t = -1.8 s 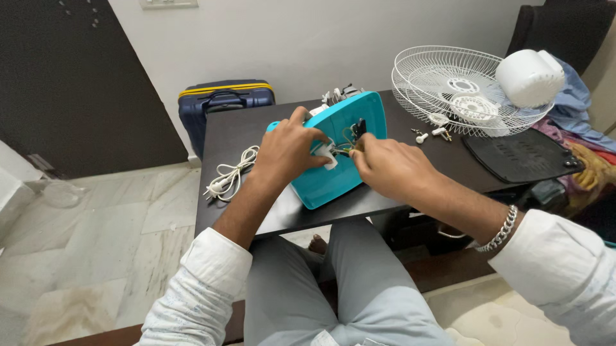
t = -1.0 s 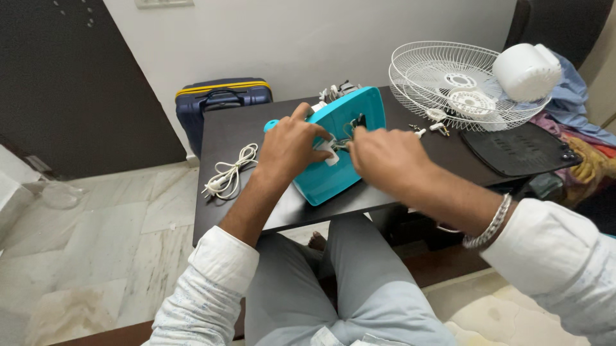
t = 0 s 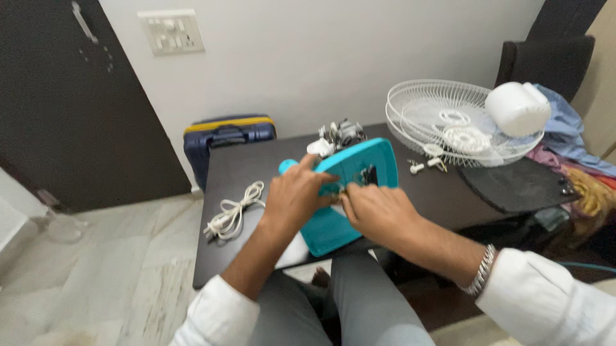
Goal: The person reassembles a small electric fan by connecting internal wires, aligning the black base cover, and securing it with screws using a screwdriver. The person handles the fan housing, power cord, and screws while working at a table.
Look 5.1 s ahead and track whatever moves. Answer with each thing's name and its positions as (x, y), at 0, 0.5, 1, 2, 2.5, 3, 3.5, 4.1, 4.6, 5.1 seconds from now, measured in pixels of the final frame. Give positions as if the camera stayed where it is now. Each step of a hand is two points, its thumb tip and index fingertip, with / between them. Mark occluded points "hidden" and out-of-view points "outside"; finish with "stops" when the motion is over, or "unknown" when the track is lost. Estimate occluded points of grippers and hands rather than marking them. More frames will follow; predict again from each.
teal fan base housing: (346, 192) (321, 178) (321, 176) (328, 173) (334, 181) stops
yellow screwdriver: (341, 196) (378, 187) (359, 180) (350, 190) (347, 190) (348, 191) (334, 180) (341, 184) (345, 181) (350, 190)
left hand: (338, 204)/(336, 180) (315, 197)/(298, 161) (308, 197)/(302, 169) (308, 195)/(313, 169) (316, 205)/(322, 174) (318, 206)/(323, 175) (320, 205)/(323, 175) (305, 175)/(328, 162) (318, 174)/(330, 159) (330, 183)/(328, 169)
right hand: (343, 197)/(357, 202) (380, 194)/(385, 182) (362, 190)/(360, 174) (350, 198)/(349, 181) (348, 199)/(343, 180) (349, 200)/(344, 180) (358, 195)/(344, 175) (346, 189)/(361, 194) (366, 191)/(366, 185) (357, 199)/(368, 195)

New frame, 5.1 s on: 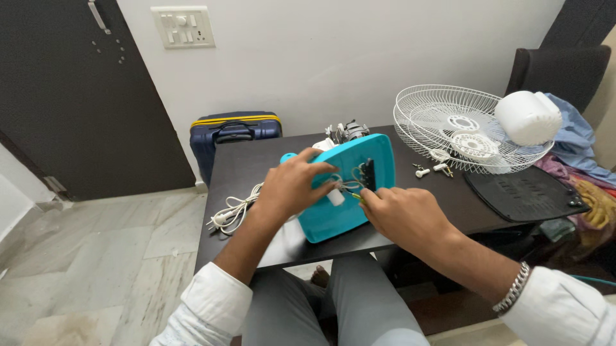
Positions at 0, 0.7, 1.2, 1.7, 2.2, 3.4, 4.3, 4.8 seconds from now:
yellow screwdriver: (356, 196) (350, 190) (346, 191) (346, 190) (346, 190) (365, 186) (358, 180) (350, 179)
left hand: (336, 188)/(335, 173) (323, 190)/(327, 179) (321, 190)/(332, 182) (321, 191)/(334, 180) (322, 191)/(333, 180) (320, 183)/(343, 175) (318, 180)/(341, 173) (312, 186)/(342, 173)
right hand: (363, 206)/(374, 202) (362, 202)/(357, 190) (359, 201)/(354, 193) (362, 201)/(356, 193) (362, 203)/(353, 192) (361, 191)/(371, 184) (363, 190)/(372, 184) (357, 185)/(369, 187)

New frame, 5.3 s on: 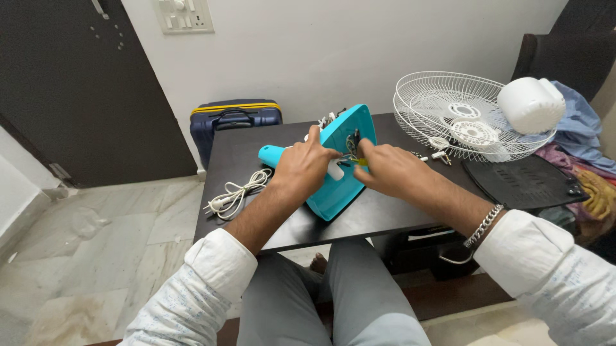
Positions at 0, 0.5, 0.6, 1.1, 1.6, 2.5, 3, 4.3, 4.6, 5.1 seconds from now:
teal fan base housing: (338, 161) (336, 160) (337, 159) (336, 162) (336, 169) (314, 163) stops
yellow screwdriver: (361, 162) (347, 157) (349, 156) (347, 160) (377, 166) (423, 175) (408, 174) (411, 181) stops
white power cord: (238, 194) (238, 194) (238, 194) (238, 194) (238, 194) (238, 194) (238, 194) (240, 207) (236, 217) (229, 207)
left hand: (314, 166)/(342, 154) (311, 168)/(341, 155) (311, 167)/(341, 155) (307, 166)/(337, 156) (307, 168)/(338, 161) (286, 140)/(282, 134) (247, 164)/(250, 154) (254, 199)/(253, 201) (249, 202)/(252, 211) (248, 181)/(244, 181)
right hand: (356, 167)/(367, 157) (353, 162)/(366, 168) (353, 158)/(357, 161) (352, 165)/(366, 167) (342, 164)/(348, 172) (419, 184)/(416, 173) (394, 178)/(402, 164) (346, 180)/(356, 156) (345, 179)/(356, 154) (345, 180)/(361, 158)

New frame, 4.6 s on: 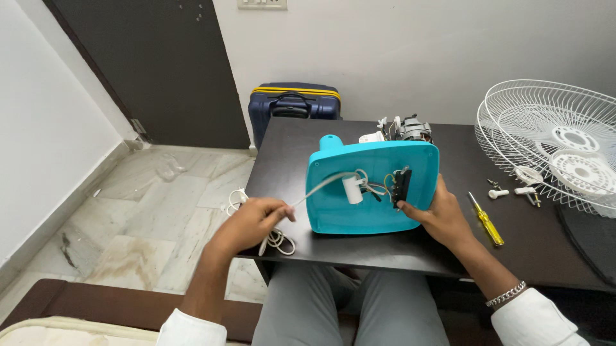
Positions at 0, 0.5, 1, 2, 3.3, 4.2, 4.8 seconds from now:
teal fan base housing: (372, 186) (373, 184) (385, 181) (381, 183) (348, 180) stops
white power cord: (271, 225) (266, 212) (272, 200) (272, 201) (246, 213) stops
black base cover: (593, 245) (593, 245) (593, 245) (593, 245) outside (615, 277) (582, 286)
left hand: (288, 210)/(289, 219) (291, 187)/(287, 185) (305, 186)/(303, 174) (298, 184)/(294, 180) (564, 296)/(574, 280) (532, 301)/(546, 301) (512, 300)/(525, 304)
right hand: (400, 204)/(419, 176) (399, 204)/(424, 181) (409, 205)/(441, 180) (408, 205)/(438, 180) (594, 298)/(611, 274) outside outside

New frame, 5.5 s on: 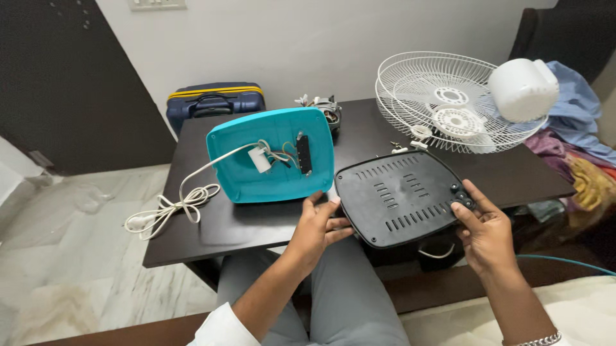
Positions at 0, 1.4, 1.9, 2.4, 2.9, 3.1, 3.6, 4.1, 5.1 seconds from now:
black base cover: (401, 197) (380, 213) (366, 223) (326, 237) (295, 252) (311, 251) (384, 207) (371, 214) (363, 218)
small black rubber foot: hidden hidden hidden (387, 239) (397, 194) (421, 174) (419, 170) stops
left hand: (333, 200)/(323, 195) (344, 214)/(343, 204) (327, 227)/(328, 218) (280, 236)/(284, 220) (244, 250)/(253, 238) (256, 250)/(264, 234) (337, 206)/(340, 196) (324, 207)/(329, 202) (316, 209)/(321, 202)
right hand: (455, 207)/(463, 182) (435, 219)/(442, 206) (417, 228)/(421, 214) (388, 246)/(390, 232) (402, 200)/(399, 191) (422, 180)/(421, 171) (431, 174)/(430, 167) (420, 171)/(420, 162) (402, 218)/(402, 205)

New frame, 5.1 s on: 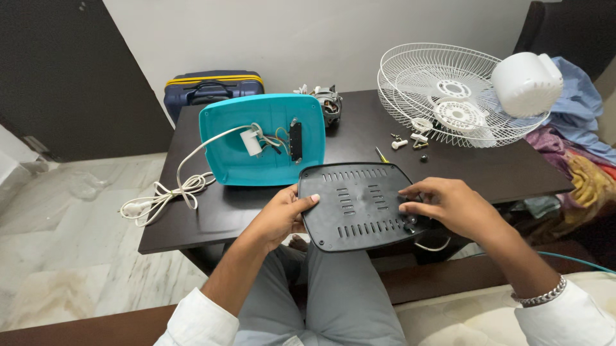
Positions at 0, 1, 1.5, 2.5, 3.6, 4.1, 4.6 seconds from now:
small black rubber foot: hidden (411, 205) (444, 155) (428, 154) stops
small black rubber foot: (412, 221) (412, 221) (412, 221) (406, 199) (435, 154) stops
right hand: (402, 207)/(403, 194) (416, 209)/(411, 202) (448, 159)/(446, 151) (418, 226)/(414, 212) (439, 158)/(442, 152) (410, 205)/(399, 185) (401, 247)/(389, 235)

